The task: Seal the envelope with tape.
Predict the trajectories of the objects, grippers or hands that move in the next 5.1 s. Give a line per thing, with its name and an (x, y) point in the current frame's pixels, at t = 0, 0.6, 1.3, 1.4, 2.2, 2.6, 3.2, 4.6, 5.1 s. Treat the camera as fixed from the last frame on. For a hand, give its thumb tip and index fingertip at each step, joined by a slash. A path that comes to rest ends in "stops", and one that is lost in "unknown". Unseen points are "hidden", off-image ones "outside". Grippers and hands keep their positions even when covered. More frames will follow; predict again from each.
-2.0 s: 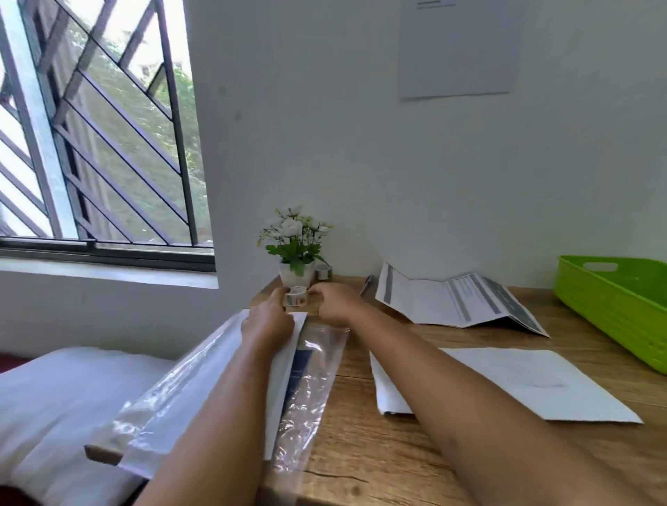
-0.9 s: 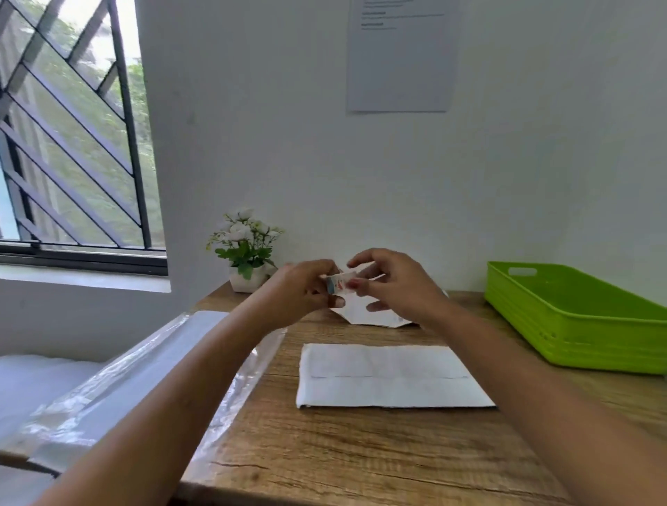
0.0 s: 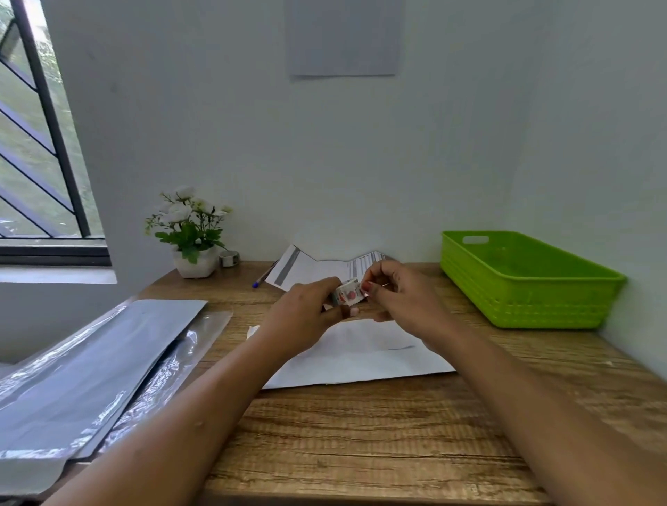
small patterned tape roll: (344, 293) (340, 298) (319, 296) (309, 297) (209, 282) (204, 289) stops
small piece of patterned tape: hidden (356, 295) (365, 296) (367, 298) (346, 313) (395, 300) (420, 325) hidden hidden
white envelope: (352, 355) (352, 355) (352, 355) (352, 355) (352, 355) (352, 355) (333, 346) (329, 348) (328, 349)
left hand: (355, 303)/(343, 300) (349, 306)/(332, 298) (333, 299)/(305, 300) (324, 293)/(296, 301) (202, 292)/(200, 289) (365, 276)/(364, 270) (409, 335)/(398, 302) (406, 333)/(399, 319) (404, 332)/(401, 316)
right hand: (364, 281)/(360, 283) (365, 285)/(359, 286) (362, 293)/(371, 290) (360, 294)/(371, 290) (345, 309)/(338, 305) (393, 298)/(388, 293) (415, 318)/(407, 305) (407, 321)/(398, 283) (405, 319)/(412, 296)

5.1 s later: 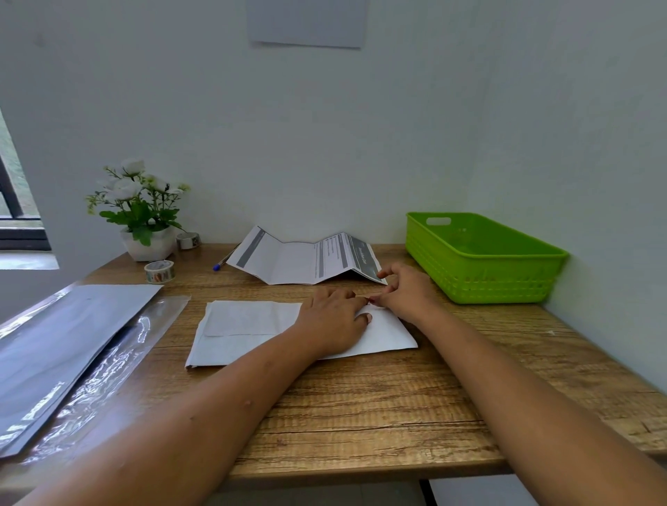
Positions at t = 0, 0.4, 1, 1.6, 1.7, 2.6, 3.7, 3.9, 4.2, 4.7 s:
white envelope: (292, 330) (292, 330) (292, 328) (292, 328) (291, 329) (291, 326) (303, 334) (311, 334) (308, 313) (341, 218)
left hand: (369, 311)/(366, 296) (369, 312)/(367, 302) (371, 315)/(368, 309) (372, 316)/(366, 302) (372, 316)/(368, 300) (370, 312)/(363, 294) (232, 318)/(221, 298) (225, 318)/(238, 309) (225, 296)/(246, 279) (354, 206)/(365, 207)
right hand: (370, 298)/(377, 276) (377, 304)/(382, 281) (382, 318)/(381, 287) (365, 313)/(374, 285) (367, 315)/(374, 285) (369, 299)/(373, 278) (377, 322)/(384, 297) (381, 315)/(387, 294) (375, 295)/(376, 282) (347, 245)/(357, 222)

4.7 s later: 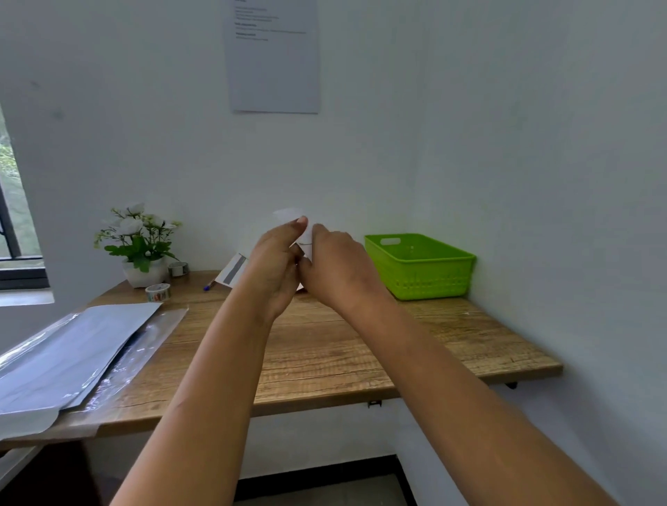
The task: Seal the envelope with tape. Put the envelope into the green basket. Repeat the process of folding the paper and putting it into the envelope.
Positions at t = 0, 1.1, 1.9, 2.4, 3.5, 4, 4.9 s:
white envelope: (298, 230) (416, 260) (442, 258) stops
printed paper sheet with grey bands: (233, 270) (233, 270) (233, 270) (258, 261) (260, 257) (252, 256) (303, 292)
left hand: (308, 224)/(317, 225) (394, 277)/(388, 260) (232, 291)/(230, 280) (223, 286)/(214, 276) (254, 278)/(255, 271) (249, 284)/(240, 274) (271, 297)/(257, 283)
right hand: (306, 249)/(313, 236) (452, 252)/(430, 250) (290, 289)/(279, 272) (240, 299)/(250, 287) (261, 276)/(260, 269) (273, 268)/(271, 265) (356, 278)/(355, 272)

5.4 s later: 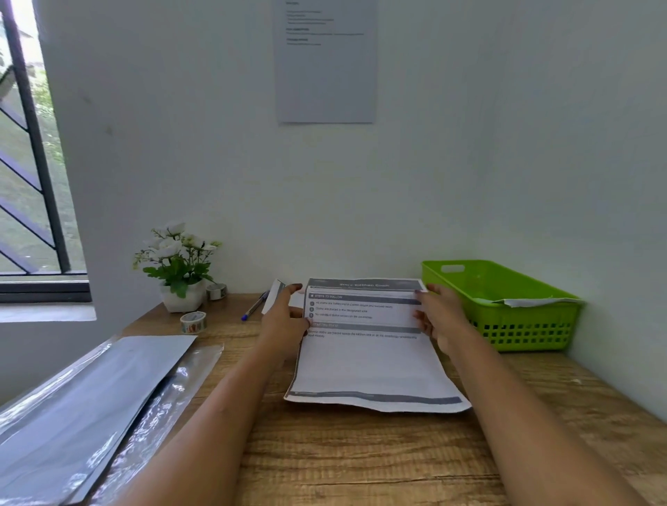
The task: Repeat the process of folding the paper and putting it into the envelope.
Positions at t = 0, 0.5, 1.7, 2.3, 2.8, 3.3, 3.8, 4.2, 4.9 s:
printed paper sheet with grey bands: (370, 344) (363, 342) (353, 353) (356, 347) (358, 343) (387, 342) (376, 350) (374, 349) (386, 361)
left hand: (308, 320)/(303, 286) (304, 301)/(304, 320) (311, 355)/(331, 353) (326, 312)/(318, 340) (338, 331)/(326, 326) (338, 356)/(350, 337) (323, 368)/(348, 343) (353, 375)/(364, 357) (358, 387)/(370, 366)
right hand: (418, 294)/(420, 282) (415, 304)/(407, 302) (362, 354)/(366, 343) (372, 348)/(361, 330) (365, 349)/(357, 303) (337, 358)/(338, 339) (423, 353)/(422, 337) (363, 379)/(363, 351) (387, 361)/(383, 354)

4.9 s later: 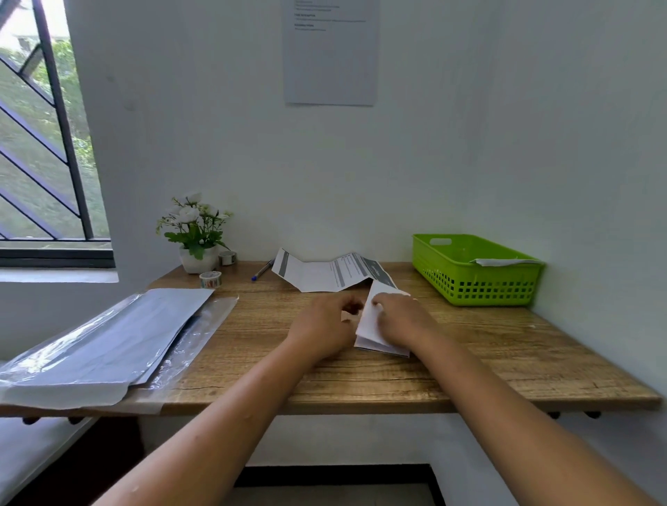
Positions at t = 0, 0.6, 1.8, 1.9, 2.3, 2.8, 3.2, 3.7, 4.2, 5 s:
printed paper sheet with grey bands: (377, 317) (418, 304) (428, 315) stops
white envelope: hidden hidden (117, 323) (112, 332) (179, 253) (301, 295) (315, 314) (315, 306) (310, 297) (300, 304)
clear plastic pack of envelopes: (120, 342) (120, 342) (138, 338) (135, 342) (133, 348) (116, 347) stops
left hand: (351, 322)/(361, 308) (349, 322)/(352, 312) (34, 337)/(46, 332) (38, 323)/(51, 325) (143, 299)/(96, 259) (307, 314)/(319, 260) (350, 350)/(349, 298) (343, 356)/(345, 297) (343, 352)/(346, 286) (354, 323)/(353, 304)
right hand: (376, 307)/(374, 305) (370, 311)/(368, 298) (58, 377)/(73, 358) (70, 354)/(78, 374) (205, 242)/(191, 244) (346, 298)/(371, 258) (368, 330)/(373, 332) (346, 334)/(332, 344) (317, 323)/(311, 325) (349, 339)/(332, 323)

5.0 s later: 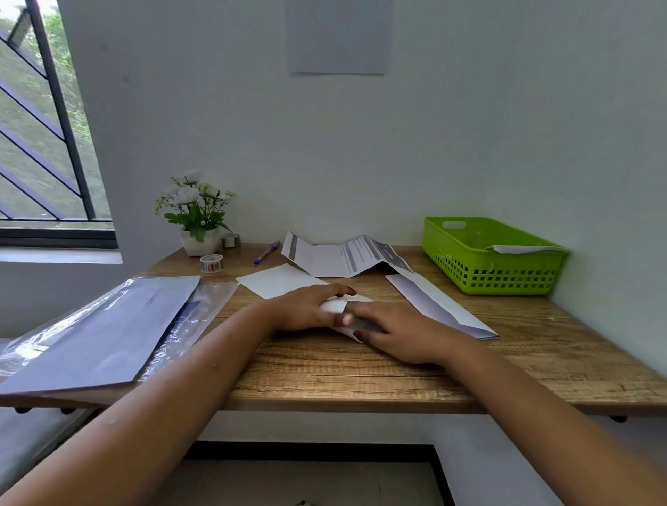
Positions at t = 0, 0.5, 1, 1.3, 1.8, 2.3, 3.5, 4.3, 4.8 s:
printed paper sheet with grey bands: (438, 304) (428, 291) (399, 316) (417, 331) (421, 280) (426, 321) (371, 311) (359, 297) hidden
left hand: (359, 315)/(359, 292) (347, 311)/(359, 294) (344, 308)/(349, 299) (349, 306)/(345, 299) (352, 307)/(342, 285) (342, 310)/(345, 283) (339, 291)/(354, 278) (336, 290)/(352, 280) (340, 299)/(357, 289)
right hand: (353, 330)/(335, 313) (404, 308)/(418, 293) (392, 333)/(398, 302) (397, 346)/(434, 326) (403, 274)/(423, 254) (430, 319)/(412, 313) (383, 333)/(374, 313) (349, 316)/(352, 276) (349, 289)/(353, 273)

